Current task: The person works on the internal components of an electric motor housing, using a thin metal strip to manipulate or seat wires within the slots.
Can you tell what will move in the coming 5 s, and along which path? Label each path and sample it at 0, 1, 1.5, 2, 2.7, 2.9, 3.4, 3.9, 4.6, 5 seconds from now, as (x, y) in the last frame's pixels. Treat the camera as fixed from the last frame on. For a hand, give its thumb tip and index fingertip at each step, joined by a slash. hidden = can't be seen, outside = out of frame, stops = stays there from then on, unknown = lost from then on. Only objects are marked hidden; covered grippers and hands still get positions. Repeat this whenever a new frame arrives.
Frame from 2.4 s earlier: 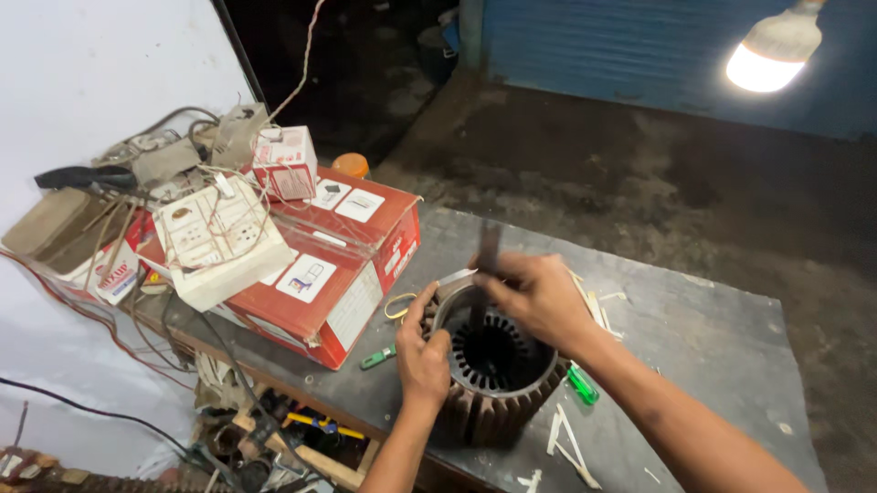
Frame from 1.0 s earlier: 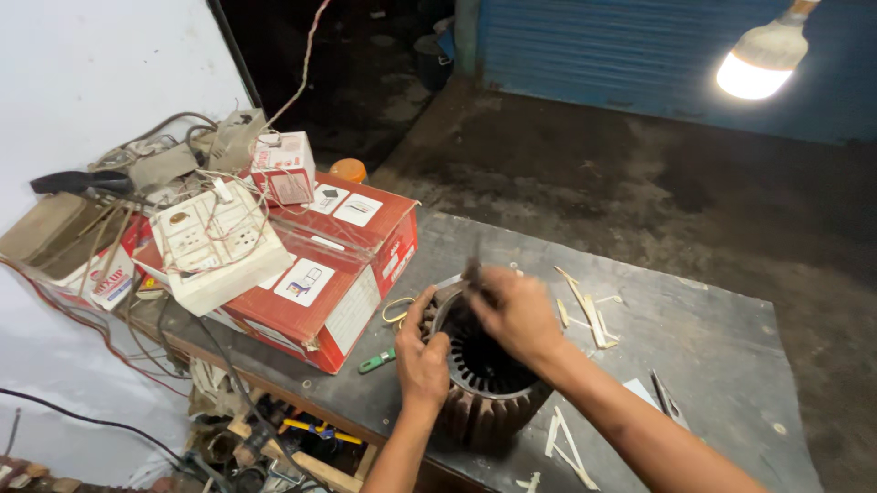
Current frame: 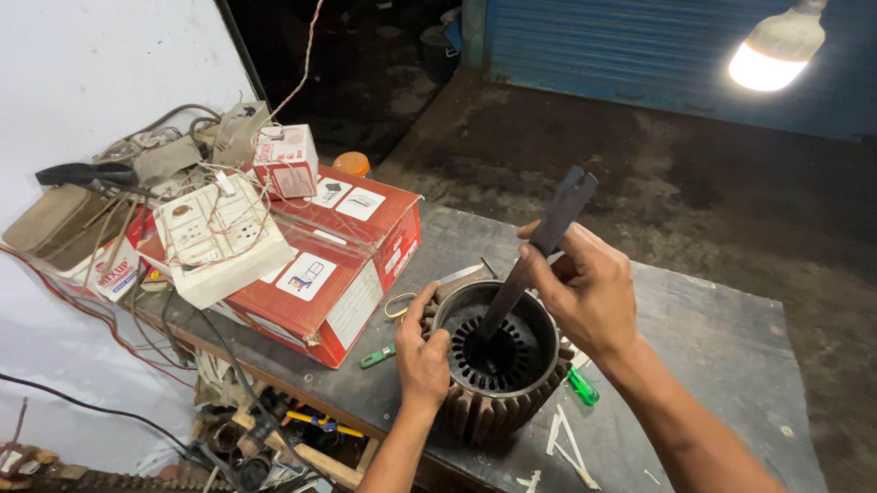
wide hacksaw blade: (536, 252) (516, 290) (540, 313) (556, 322) (590, 317) (585, 320) (561, 301) (620, 316) (605, 291) (621, 296)
left hand: (441, 335)/(437, 285) (439, 336)/(436, 285) (439, 337)/(437, 287) (438, 338)/(435, 288) (432, 325)/(436, 286) (432, 324)/(436, 287) (430, 324)/(434, 288) (431, 324)/(435, 286) (429, 329)/(436, 287) (422, 332)/(436, 286)
right hand: (525, 250)/(525, 231) (502, 302)/(502, 285) (542, 325)/(524, 318) (556, 331)/(530, 320) (549, 327)/(565, 314) (529, 327)/(520, 308) (533, 312)/(524, 297) (524, 303)/(519, 295) (501, 304)/(497, 299) (505, 294)/(504, 290)

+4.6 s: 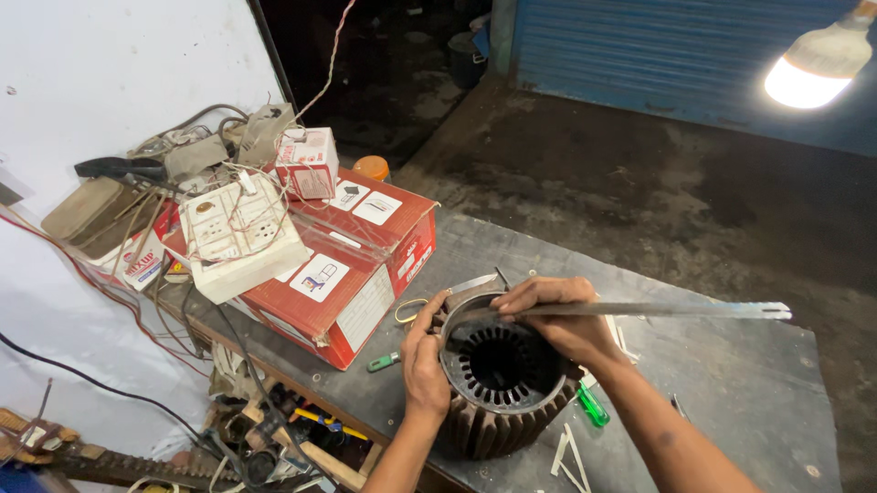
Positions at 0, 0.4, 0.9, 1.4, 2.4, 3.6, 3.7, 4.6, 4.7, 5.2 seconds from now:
wide hacksaw blade: (619, 310) (636, 316) (632, 354) (597, 325) (460, 288) (467, 210) (495, 196) (462, 269) (463, 286) (440, 338)
right hand: (511, 317)/(506, 312) (515, 306)/(514, 302) (527, 319)/(508, 302) (530, 305)/(517, 296) (526, 309)/(515, 296) (519, 318)/(532, 324) (530, 314)/(546, 317) (532, 304)/(514, 304) (532, 307)/(514, 309) (534, 322)/(526, 315)

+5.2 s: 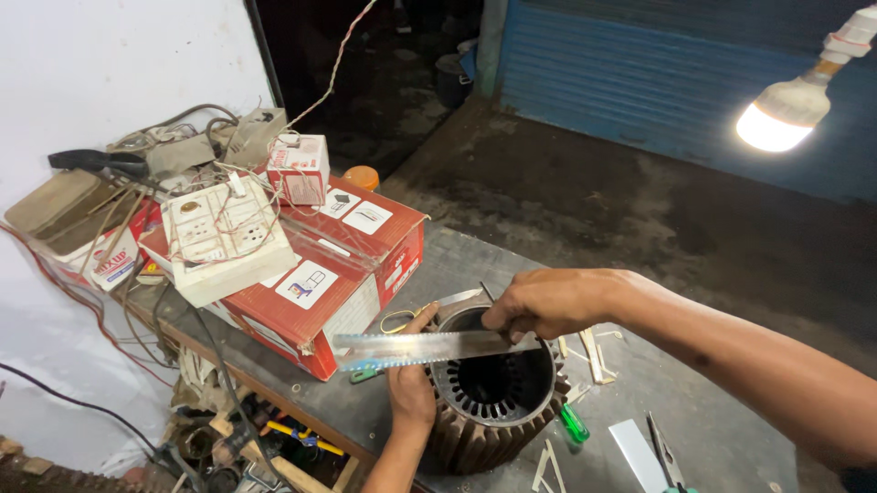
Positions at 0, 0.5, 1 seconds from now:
wide hacksaw blade: (437, 346) (420, 365) (403, 347)
right hand: (529, 333)/(522, 326) (533, 362)/(527, 357) (513, 386)/(503, 377)

